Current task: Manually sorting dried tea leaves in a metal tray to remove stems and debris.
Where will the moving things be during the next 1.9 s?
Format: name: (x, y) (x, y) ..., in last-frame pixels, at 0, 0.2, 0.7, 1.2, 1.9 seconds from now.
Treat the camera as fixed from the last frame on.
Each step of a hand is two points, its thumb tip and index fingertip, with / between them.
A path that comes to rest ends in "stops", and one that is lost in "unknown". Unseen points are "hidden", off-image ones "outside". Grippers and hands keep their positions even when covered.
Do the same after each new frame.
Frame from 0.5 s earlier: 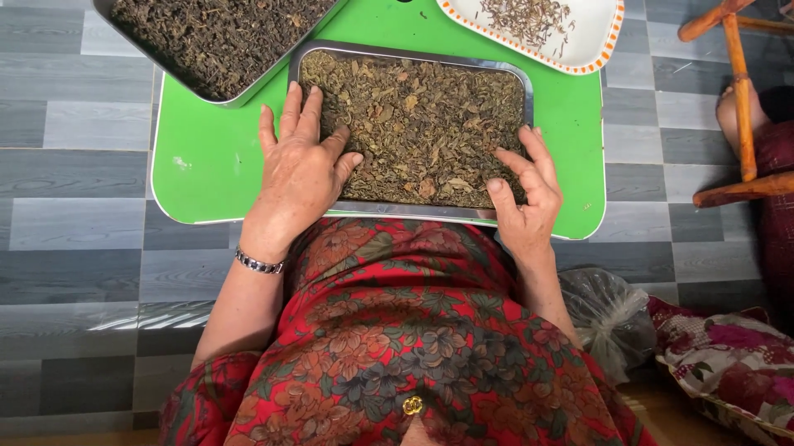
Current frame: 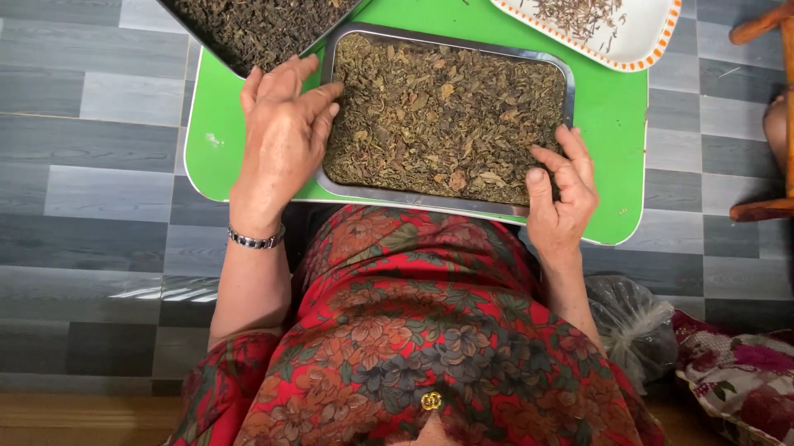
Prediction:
left hand: (332, 108)/(343, 88) (346, 102)/(354, 93) (380, 124)/(379, 111) (400, 93)/(390, 97) (395, 116)/(398, 102)

